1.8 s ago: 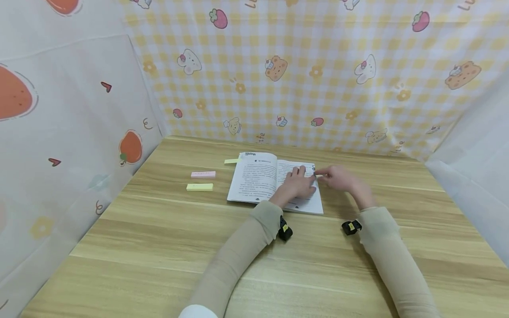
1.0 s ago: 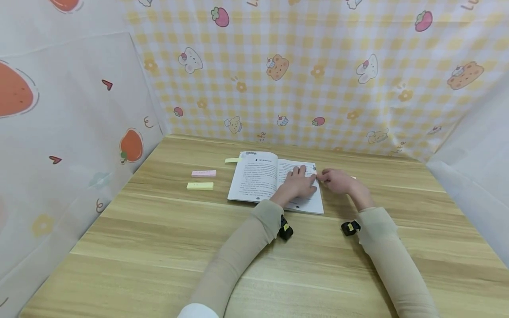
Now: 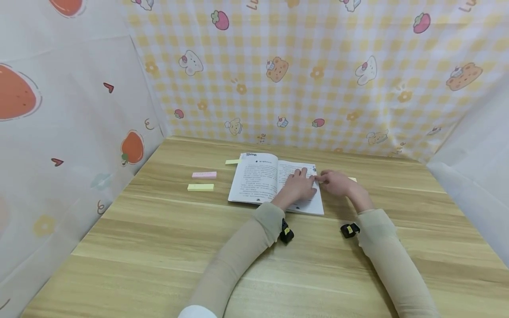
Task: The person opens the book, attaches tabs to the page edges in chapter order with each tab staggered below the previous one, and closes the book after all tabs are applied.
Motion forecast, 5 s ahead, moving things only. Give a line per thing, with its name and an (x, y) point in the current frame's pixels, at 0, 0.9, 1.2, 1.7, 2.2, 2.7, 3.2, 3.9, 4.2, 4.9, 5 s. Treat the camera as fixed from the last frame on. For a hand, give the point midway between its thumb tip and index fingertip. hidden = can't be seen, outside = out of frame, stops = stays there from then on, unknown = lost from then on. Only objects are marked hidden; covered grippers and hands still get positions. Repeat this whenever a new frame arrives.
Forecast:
left hand: (313, 182) (312, 180) (312, 178) (309, 174) (309, 173) (302, 174) (301, 175) (296, 181) (291, 183) (284, 187) (283, 187)
right hand: (317, 181) (316, 178) (315, 177) (314, 175) (314, 173) (314, 176) (309, 179) (312, 188) (310, 192) (308, 200) (309, 200)

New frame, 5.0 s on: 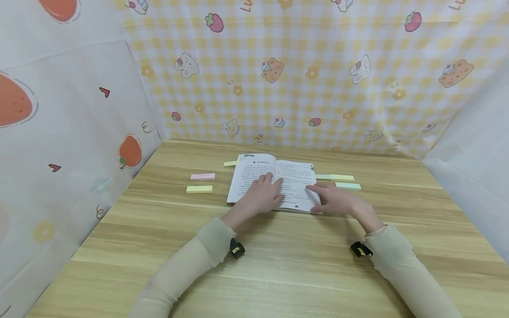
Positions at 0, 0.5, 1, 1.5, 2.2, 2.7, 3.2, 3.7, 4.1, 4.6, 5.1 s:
pale green sticky tab: (324, 177) (324, 177) (324, 177) (324, 177) (323, 178) (322, 179) (321, 181) (320, 183) (319, 186) (319, 188) hidden
left hand: (281, 187) (272, 187) (265, 188) (265, 188) (265, 189) (265, 189) (269, 191) (279, 193) (282, 191) stops

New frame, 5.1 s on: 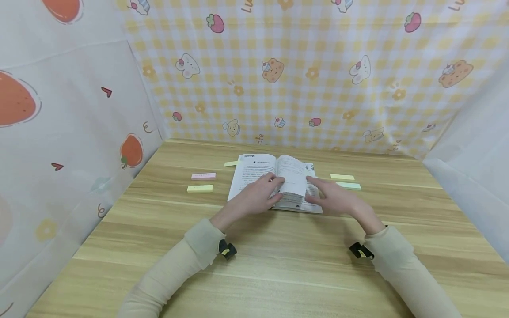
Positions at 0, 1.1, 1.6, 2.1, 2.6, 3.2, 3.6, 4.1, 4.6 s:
pale green sticky tab: hidden (304, 137) (288, 135) (274, 133) (259, 136) (248, 141) (242, 158) (232, 164) (231, 167)
left hand: (282, 189) (283, 184) (281, 174) (272, 167) (265, 165) (259, 172) (256, 178) (259, 182) (258, 186)
right hand: (303, 188) (287, 188) (281, 194) (275, 201) (273, 207) (271, 211) (272, 213) unknown

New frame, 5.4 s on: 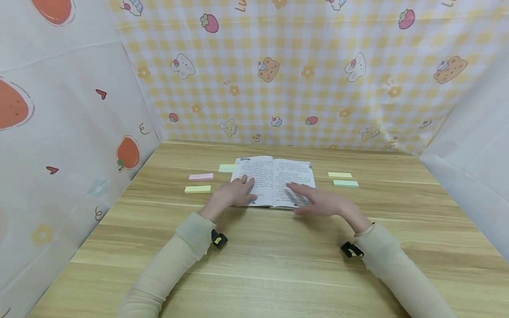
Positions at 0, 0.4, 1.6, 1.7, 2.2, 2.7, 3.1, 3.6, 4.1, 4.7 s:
right hand: (289, 198) (296, 197) (302, 199) (301, 199) (298, 199) (295, 197) (293, 195) (290, 193) (288, 189) (289, 185)

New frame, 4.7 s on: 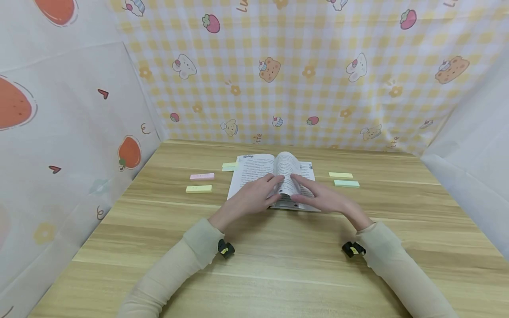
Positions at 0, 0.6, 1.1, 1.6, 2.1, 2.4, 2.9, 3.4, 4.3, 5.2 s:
left hand: (281, 188) (280, 188) (281, 187) (284, 188) (276, 170) (274, 161) (264, 162) (255, 166) (251, 175) (257, 188)
right hand: (290, 185) (305, 168) (298, 170) (291, 172) (281, 180) (277, 186) (272, 196) (270, 200) (267, 210) (268, 212)

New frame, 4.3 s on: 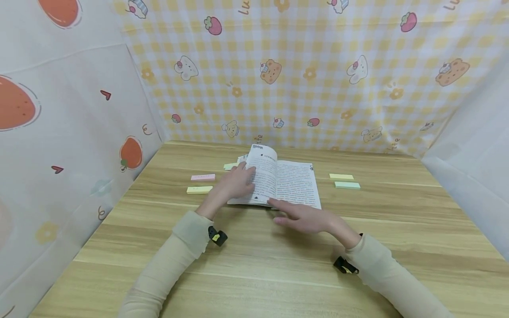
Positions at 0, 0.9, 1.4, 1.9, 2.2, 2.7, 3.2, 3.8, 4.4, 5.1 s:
left hand: (252, 176) (258, 189) (256, 191) (255, 192) unknown
right hand: (268, 211) (269, 213) (269, 214) (270, 211) (276, 197) (276, 174) (272, 163) (267, 163) (264, 168) (263, 171)

